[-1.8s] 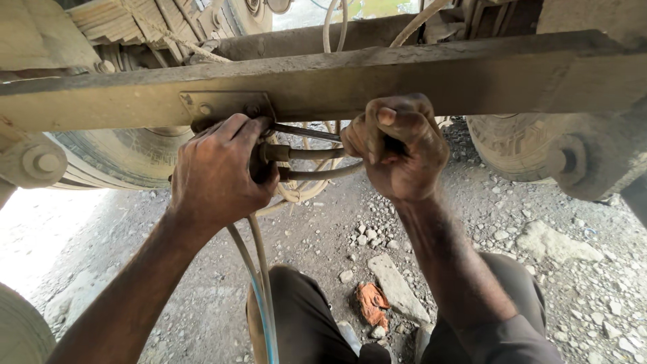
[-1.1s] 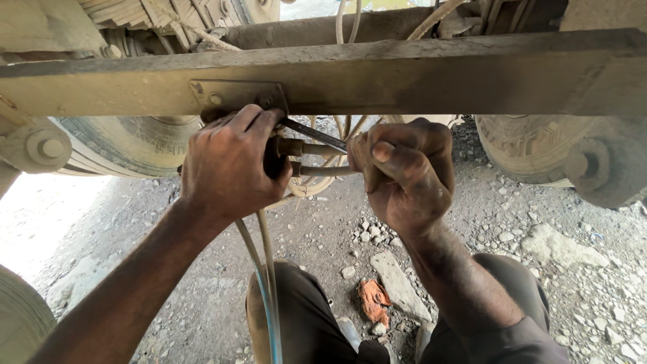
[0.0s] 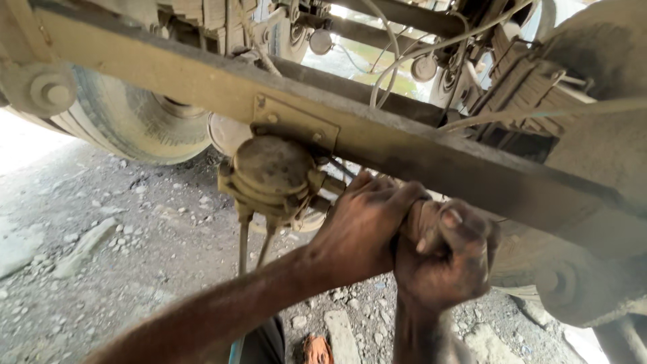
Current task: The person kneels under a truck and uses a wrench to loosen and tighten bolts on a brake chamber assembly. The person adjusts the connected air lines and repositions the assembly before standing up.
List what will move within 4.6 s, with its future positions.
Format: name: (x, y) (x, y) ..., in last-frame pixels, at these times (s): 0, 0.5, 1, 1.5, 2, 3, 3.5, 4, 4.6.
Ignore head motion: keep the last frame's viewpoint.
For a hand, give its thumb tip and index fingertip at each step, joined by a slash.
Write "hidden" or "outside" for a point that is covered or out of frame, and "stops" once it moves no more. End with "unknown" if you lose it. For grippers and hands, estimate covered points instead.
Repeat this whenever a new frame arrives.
steel combination wrench: (349, 173) (345, 169) (345, 168) (341, 167) (337, 178) (379, 214) (377, 233) (376, 246) (339, 222)
left hand: (404, 245)/(423, 198) (400, 249)/(418, 198) (396, 249)/(413, 205) (396, 251)/(416, 205) (377, 234)/(402, 193) (280, 221)/(301, 199) (292, 223)/(302, 203) (342, 238)/(353, 203) (424, 259)/(432, 245)
right hand: (460, 225)/(433, 238) (455, 227)/(438, 228) (412, 221)/(413, 225) (425, 235)/(405, 269) (449, 236)/(439, 244) (504, 207)/(478, 235) (507, 256)/(478, 286) (504, 281)/(467, 308) (503, 279)/(476, 319)

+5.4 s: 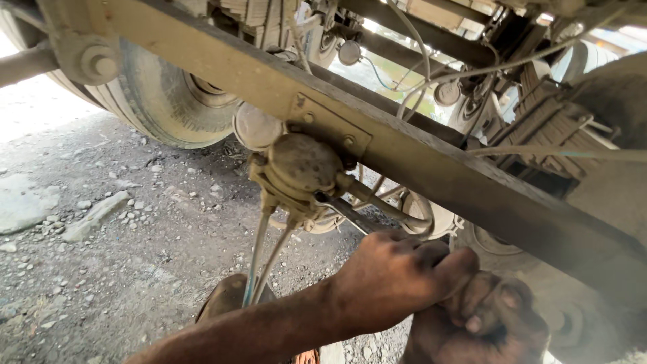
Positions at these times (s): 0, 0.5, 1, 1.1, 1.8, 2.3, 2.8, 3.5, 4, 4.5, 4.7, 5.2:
steel combination wrench: (362, 222) (356, 237) (356, 224) (327, 211) (261, 212) (254, 208) (264, 230) (274, 228) (263, 211) (300, 227) (429, 217) (421, 196)
left hand: (444, 274)/(452, 263) (437, 284)/(448, 275) (300, 189)/(296, 166) (271, 173)/(273, 153) (252, 177)/(256, 163) (245, 167)/(252, 158) (247, 166)/(248, 157) (241, 172)/(252, 156) (245, 171)/(261, 156) (266, 151)/(275, 142) (340, 163)/(340, 154) (336, 166)/(350, 156)
right hand: (513, 300)/(480, 333) (502, 310)/(478, 345) (499, 317)/(462, 324) (456, 296)/(424, 305) (303, 314)/(277, 323) (276, 355)/(247, 325) outside/(206, 305) outside/(304, 279) (164, 319)/(197, 313) (275, 361)/(243, 323) (519, 262)/(490, 242) (526, 195)/(500, 212)

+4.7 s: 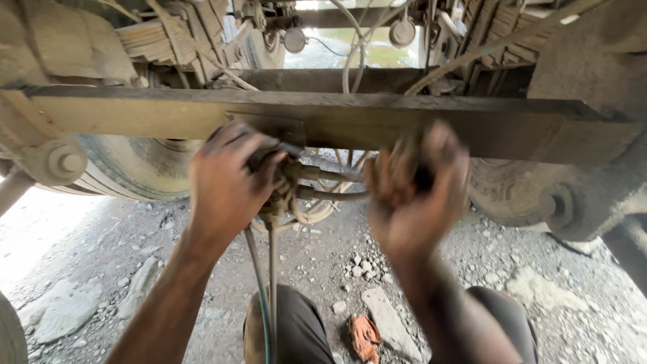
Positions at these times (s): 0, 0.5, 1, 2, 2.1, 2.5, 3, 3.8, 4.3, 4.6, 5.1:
steel combination wrench: (339, 167) (359, 149) (364, 148) (340, 146) (341, 146) (337, 148) (331, 144) (290, 211) outside hidden hidden
left hand: (273, 153)/(269, 145) (280, 156)/(290, 142) (299, 154)/(291, 144) (439, 131)/(422, 134) (437, 133)/(423, 136) (433, 136)/(418, 124) (429, 146)/(415, 135) (263, 212)/(288, 182) outside outside outside
right hand: (420, 172)/(400, 165) (439, 108)/(424, 133) (446, 114)/(415, 137) (448, 120)/(427, 131) (448, 124)/(428, 132) (442, 139)/(433, 130) (442, 133)/(430, 139) (407, 262)/(374, 270) (337, 279)/(350, 292) (363, 287)/(364, 291) (333, 323)/(326, 318)

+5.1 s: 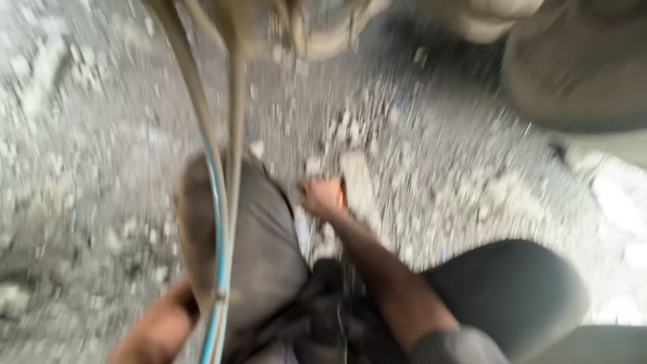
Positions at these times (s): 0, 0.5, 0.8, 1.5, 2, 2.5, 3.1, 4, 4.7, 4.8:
left hand: (189, 270)/(191, 281) (177, 182)/(182, 199) outside unknown
right hand: (303, 192)/(295, 185) (339, 147)/(338, 169) unknown

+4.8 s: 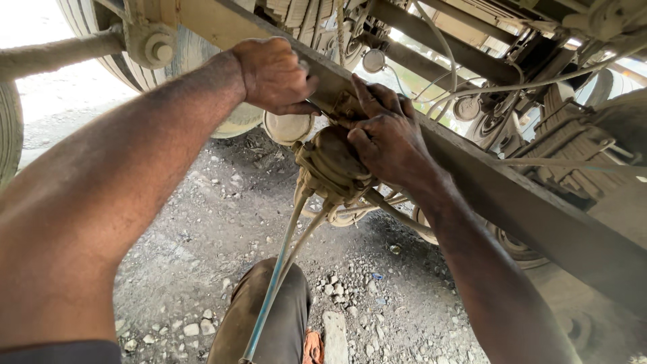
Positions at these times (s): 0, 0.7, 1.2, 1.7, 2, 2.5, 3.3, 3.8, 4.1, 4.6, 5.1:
steel combination wrench: (311, 106) (315, 106) (312, 109) (315, 108) (316, 109) (314, 109) (315, 107) (317, 108) (285, 77) (328, 93) (396, 216)
left hand: (302, 101)/(279, 75) (324, 101)/(312, 48) (325, 94)/(315, 40) (325, 91)/(323, 32) (326, 92)/(330, 35) (323, 90)/(329, 34) (317, 93)/(336, 39) (301, 92)/(312, 82) (295, 90)/(300, 88) (317, 99)/(319, 92) (398, 222)/(395, 218)
right hand: (357, 135)/(355, 146) (356, 134)/(355, 145) (352, 134)/(348, 136) (352, 131)/(354, 146) (354, 132)/(345, 137) (352, 133)/(345, 137) (351, 132)/(344, 122) (366, 136)/(346, 120) (426, 156)/(414, 130) (450, 200)/(444, 180) (373, 250)/(360, 243)

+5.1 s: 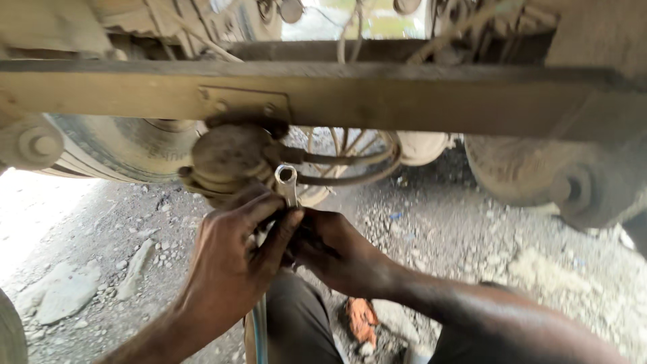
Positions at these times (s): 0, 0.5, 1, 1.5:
steel combination wrench: (290, 200) (327, 243) (347, 265) (346, 277)
left hand: (287, 210)/(285, 206) (243, 135)/(235, 129) (260, 144)/(249, 137) (250, 156)/(239, 136)
right hand: (286, 249)/(274, 246) (336, 249)/(335, 255) (349, 276)/(342, 284) (349, 284)/(346, 293)

